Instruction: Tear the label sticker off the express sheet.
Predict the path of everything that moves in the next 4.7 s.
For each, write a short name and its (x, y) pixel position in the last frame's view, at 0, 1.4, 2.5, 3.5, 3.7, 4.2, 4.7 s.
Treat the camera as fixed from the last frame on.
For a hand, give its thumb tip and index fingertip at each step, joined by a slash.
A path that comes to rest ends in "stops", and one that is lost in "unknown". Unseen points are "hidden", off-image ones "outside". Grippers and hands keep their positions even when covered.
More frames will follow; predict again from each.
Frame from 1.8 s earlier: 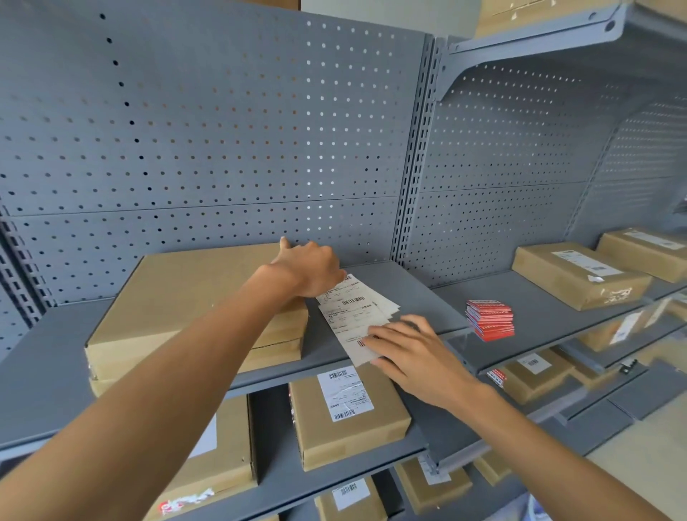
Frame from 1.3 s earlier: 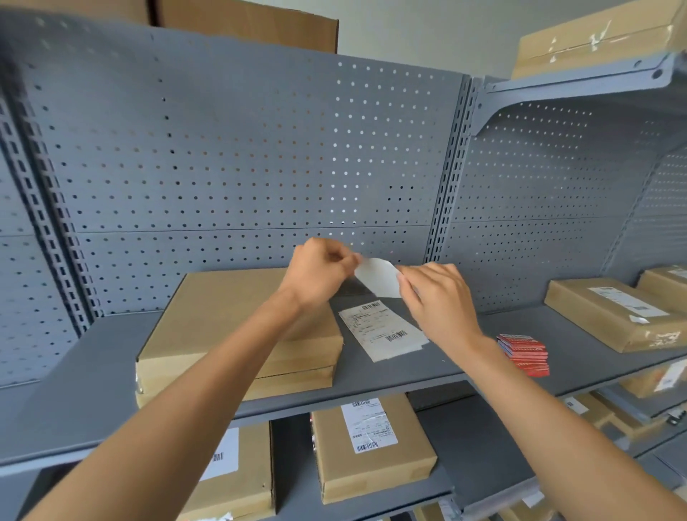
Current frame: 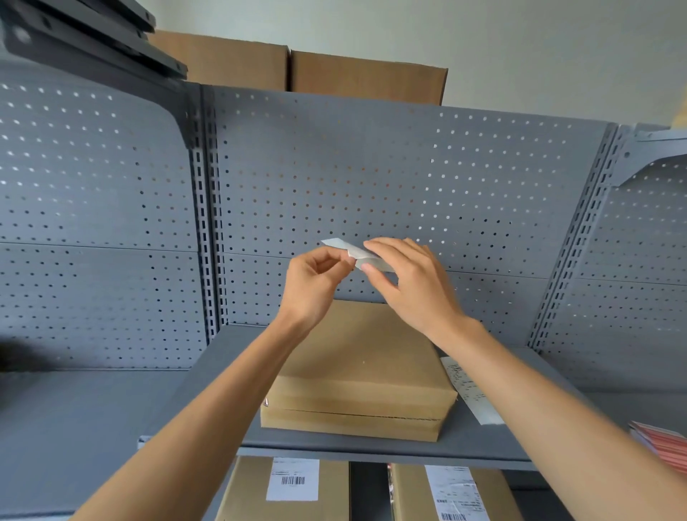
white printed shipping label sticker: (357, 252) (347, 267) (363, 261) (378, 241) (375, 245) (365, 256) (364, 251)
translucent white backing paper: (357, 255) (338, 268) (317, 283) (242, 335) (233, 353) (263, 339) (263, 339)
left hand: (349, 259)/(354, 267) (334, 292)/(332, 301) (281, 307)/(275, 314) (202, 355)/(207, 358) (201, 360)/(191, 375) (217, 336)/(206, 353) (349, 228)/(357, 255)
right hand: (369, 263)/(372, 244) (370, 265)/(367, 267) (402, 235)/(394, 240) (432, 217)/(420, 221) (426, 220)/(415, 223) (412, 222)/(404, 232) (382, 244)/(380, 253)

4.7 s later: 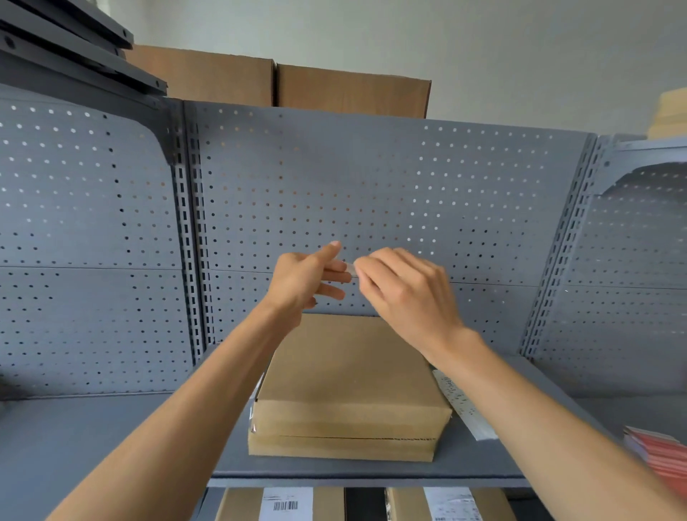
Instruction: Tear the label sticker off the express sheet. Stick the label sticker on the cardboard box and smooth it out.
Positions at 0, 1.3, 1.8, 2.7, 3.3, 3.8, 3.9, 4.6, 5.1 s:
white printed shipping label sticker: (352, 267) (358, 276) (360, 274) (349, 339) (348, 348) (348, 350) (348, 350) (349, 353) (350, 357)
left hand: (337, 244)/(345, 270) (330, 277)/(340, 297) (327, 273)/(329, 286) (320, 327)/(318, 339) (318, 335)/(313, 348) (320, 337)/(308, 349) (319, 338)/(307, 349) (342, 302)/(327, 306) (340, 317)/(323, 321)
right hand: (370, 260)/(368, 269) (391, 270)/(389, 273) (392, 266)/(388, 269) (378, 333)/(388, 341) (377, 342)/(392, 336) (374, 345)/(385, 352) (373, 344)/(384, 350) (354, 308)/(373, 307) (353, 317)/(377, 321)

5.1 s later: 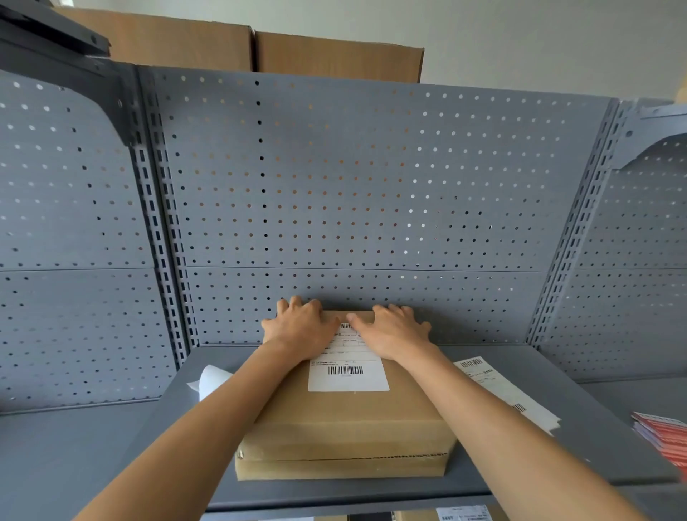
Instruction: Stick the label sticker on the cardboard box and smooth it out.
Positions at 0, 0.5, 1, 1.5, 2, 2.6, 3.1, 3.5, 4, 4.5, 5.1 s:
left hand: (335, 314)/(317, 318) (323, 314)/(318, 308) (314, 316)/(318, 313) (336, 333)/(322, 321) (322, 333)/(320, 327) (325, 328)/(312, 341) (339, 344)/(311, 341) (329, 344)/(311, 344) (316, 340)/(307, 346) (335, 349)/(305, 359) (325, 358)/(306, 363)
right hand: (350, 314)/(376, 315) (357, 315)/(374, 310) (368, 314)/(374, 316) (345, 332)/(371, 314) (355, 330)/(373, 313) (364, 327)/(383, 314) (351, 342)/(385, 322) (356, 341)/(383, 324) (373, 338)/(385, 325) (346, 352)/(383, 332) (362, 356)/(381, 329)

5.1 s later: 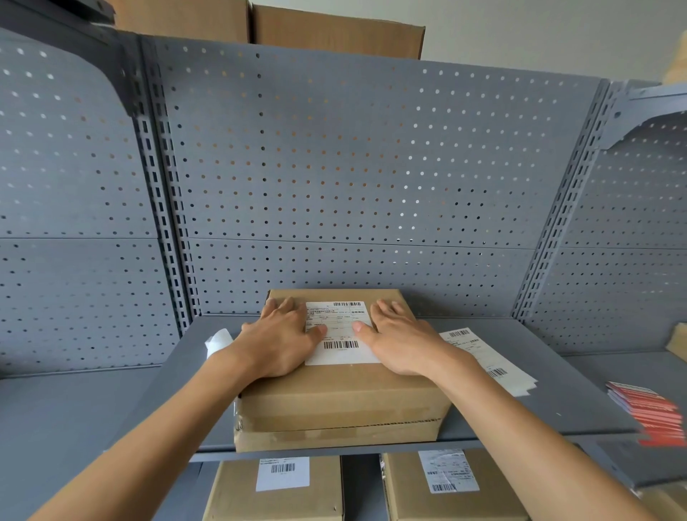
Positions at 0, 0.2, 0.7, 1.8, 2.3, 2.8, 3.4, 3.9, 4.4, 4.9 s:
left hand: (322, 322)/(303, 328) (319, 322)/(303, 328) (332, 323)/(317, 326) (318, 334)/(308, 330) (342, 340)/(313, 333) (318, 341)/(308, 338) (303, 340)/(306, 350) (330, 290)/(313, 303) (312, 292)/(308, 289) (314, 292)/(307, 291)
right hand: (356, 320)/(374, 298) (360, 319)/(375, 299) (361, 320)/(386, 299) (365, 331)/(381, 306) (349, 342)/(385, 313) (364, 342)/(385, 312) (380, 341)/(385, 315) (343, 287)/(361, 299) (359, 291)/(363, 304) (361, 291)/(366, 305)

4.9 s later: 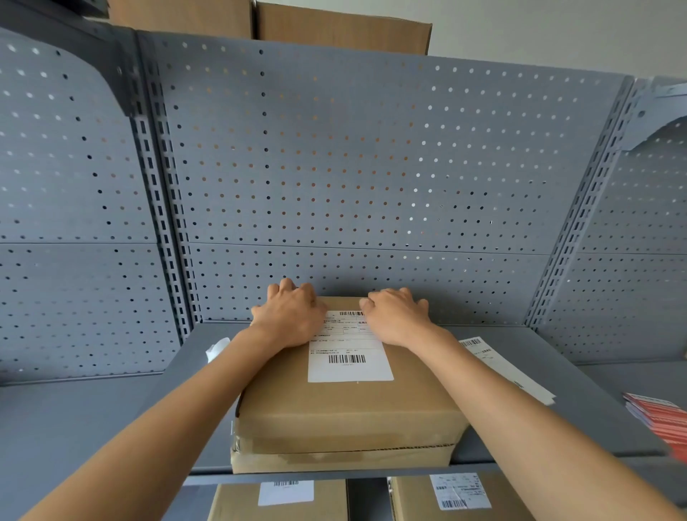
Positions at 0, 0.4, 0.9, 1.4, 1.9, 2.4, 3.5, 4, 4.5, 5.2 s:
left hand: (319, 300)/(311, 299) (337, 311)/(311, 308) (316, 308)/(309, 308) (332, 311)/(315, 294) (335, 332)/(316, 314) (318, 328)/(314, 312) (324, 341)/(315, 325) (333, 345)/(318, 340) (340, 358)/(319, 326) (316, 353)/(314, 324)
right hand: (369, 299)/(374, 313) (346, 309)/(377, 302) (367, 308)/(379, 294) (358, 311)/(377, 293) (351, 327)/(373, 305) (367, 323)/(372, 305) (371, 336)/(373, 312) (369, 344)/(378, 313) (368, 357)/(387, 320) (387, 355)/(390, 323)

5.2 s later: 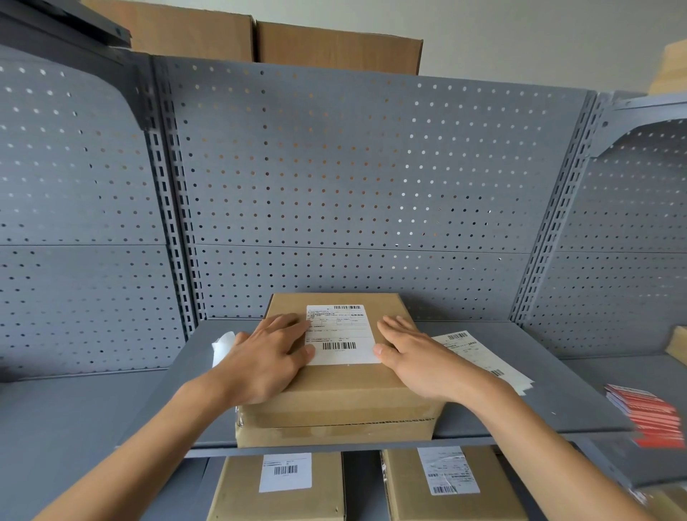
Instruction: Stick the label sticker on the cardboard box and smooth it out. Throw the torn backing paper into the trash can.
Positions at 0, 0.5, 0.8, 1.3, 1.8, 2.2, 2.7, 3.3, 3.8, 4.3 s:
translucent white backing paper: (223, 346) (223, 346) (221, 360) (214, 332) (146, 275) outside outside outside outside outside
left hand: (311, 340)/(311, 315) (237, 312)/(229, 286) (226, 368)/(233, 329) (204, 322)/(212, 325) (147, 280)/(156, 264) outside outside outside outside outside
right hand: (376, 341)/(380, 314) (305, 322)/(311, 286) (225, 321)/(236, 290) (216, 326)/(229, 295) (212, 270)/(206, 241) (68, 320)/(28, 297) outside outside outside outside

